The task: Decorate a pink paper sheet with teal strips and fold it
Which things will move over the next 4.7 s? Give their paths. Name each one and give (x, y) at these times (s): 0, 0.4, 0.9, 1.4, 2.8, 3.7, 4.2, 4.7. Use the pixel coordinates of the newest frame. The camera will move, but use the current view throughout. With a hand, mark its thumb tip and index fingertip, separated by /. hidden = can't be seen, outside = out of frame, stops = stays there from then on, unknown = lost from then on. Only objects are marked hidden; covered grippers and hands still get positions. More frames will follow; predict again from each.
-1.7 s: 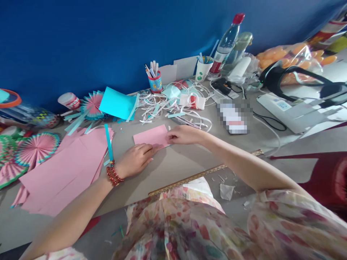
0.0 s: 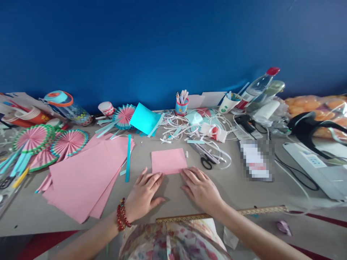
small pink paper sheet with teal strips: (169, 161) (169, 161) (169, 162) (168, 161) (160, 150) (166, 153) stops
left hand: (163, 198)/(166, 175) (159, 199)/(163, 178) (159, 206)/(164, 183) (163, 190)/(166, 173) (156, 158)/(160, 153) (156, 162)/(156, 164) stops
right hand: (184, 185)/(179, 172) (184, 187)/(180, 172) (185, 186)/(179, 172) (184, 183)/(178, 173) (171, 168)/(166, 158) (167, 163)/(168, 163) (168, 158)/(169, 160) (168, 159)/(169, 160)

